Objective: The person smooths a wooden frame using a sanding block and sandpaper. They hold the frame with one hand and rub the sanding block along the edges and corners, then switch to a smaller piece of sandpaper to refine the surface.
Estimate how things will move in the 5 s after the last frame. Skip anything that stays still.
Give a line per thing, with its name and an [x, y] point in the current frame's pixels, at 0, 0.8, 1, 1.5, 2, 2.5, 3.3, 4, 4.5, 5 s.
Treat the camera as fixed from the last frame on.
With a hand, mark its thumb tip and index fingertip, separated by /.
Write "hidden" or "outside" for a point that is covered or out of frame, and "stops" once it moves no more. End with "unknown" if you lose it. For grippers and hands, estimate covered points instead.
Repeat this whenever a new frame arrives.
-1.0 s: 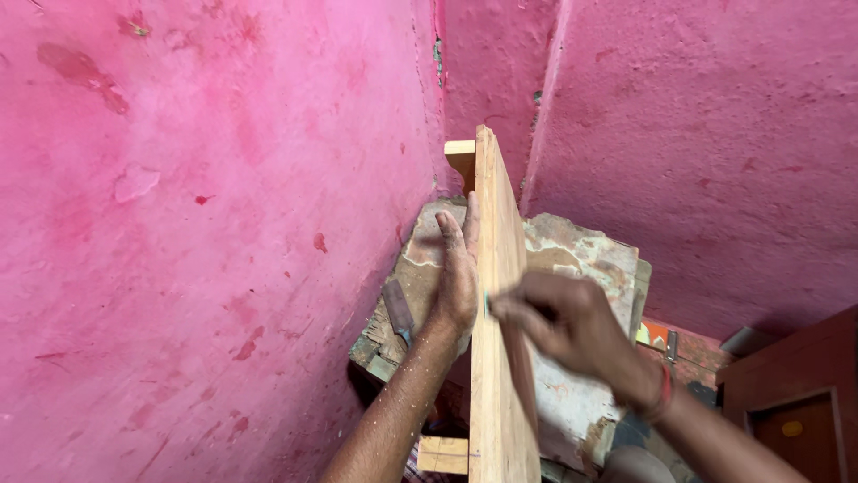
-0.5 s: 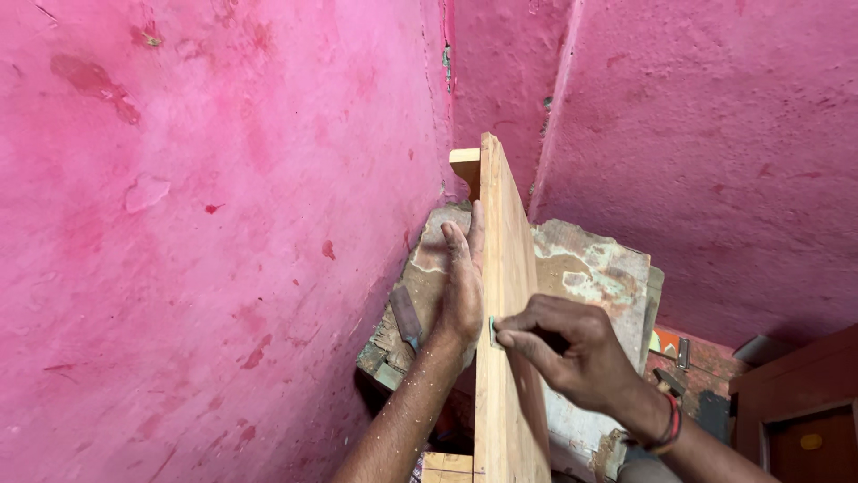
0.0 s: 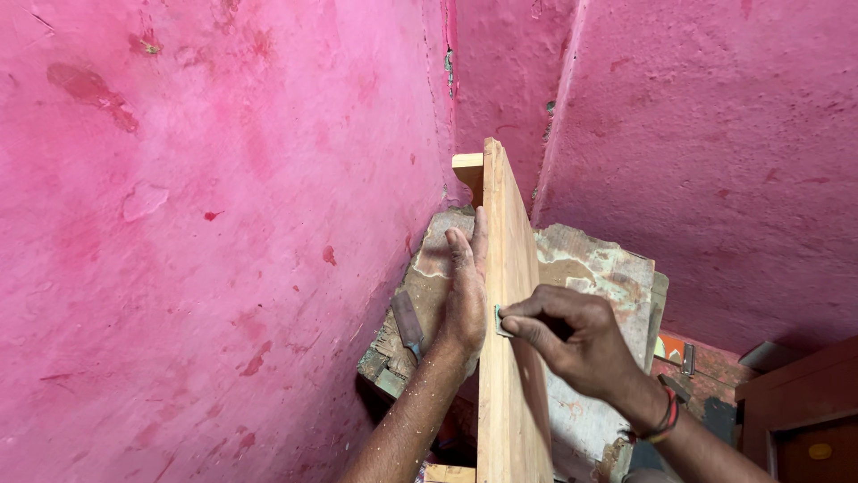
small piece of sandpaper: [500, 321] [512, 241] [506, 260] [500, 225] [492, 187] [492, 179] [504, 191] [500, 164] [502, 158] [501, 153]
light wooden frame: [508, 338] [516, 320] [508, 318] [504, 308] [504, 302] [503, 303] [512, 298] stops
left hand: [448, 237]/[483, 209] [471, 232]/[485, 210] [465, 210]/[477, 194] [463, 212]/[474, 195] [469, 205]/[476, 192] [470, 209]/[476, 193] [482, 207]/[484, 192] [488, 207]/[486, 192] [544, 237]/[487, 191] [526, 257]/[482, 182]
right hand: [514, 313]/[511, 316] [520, 242]/[515, 241] [517, 260]/[511, 257] [506, 223]/[504, 224] [500, 183]/[502, 185] [495, 177]/[497, 177] [510, 183]/[513, 186] [503, 161]/[508, 162] [505, 155]/[510, 159] [508, 147]/[509, 152]

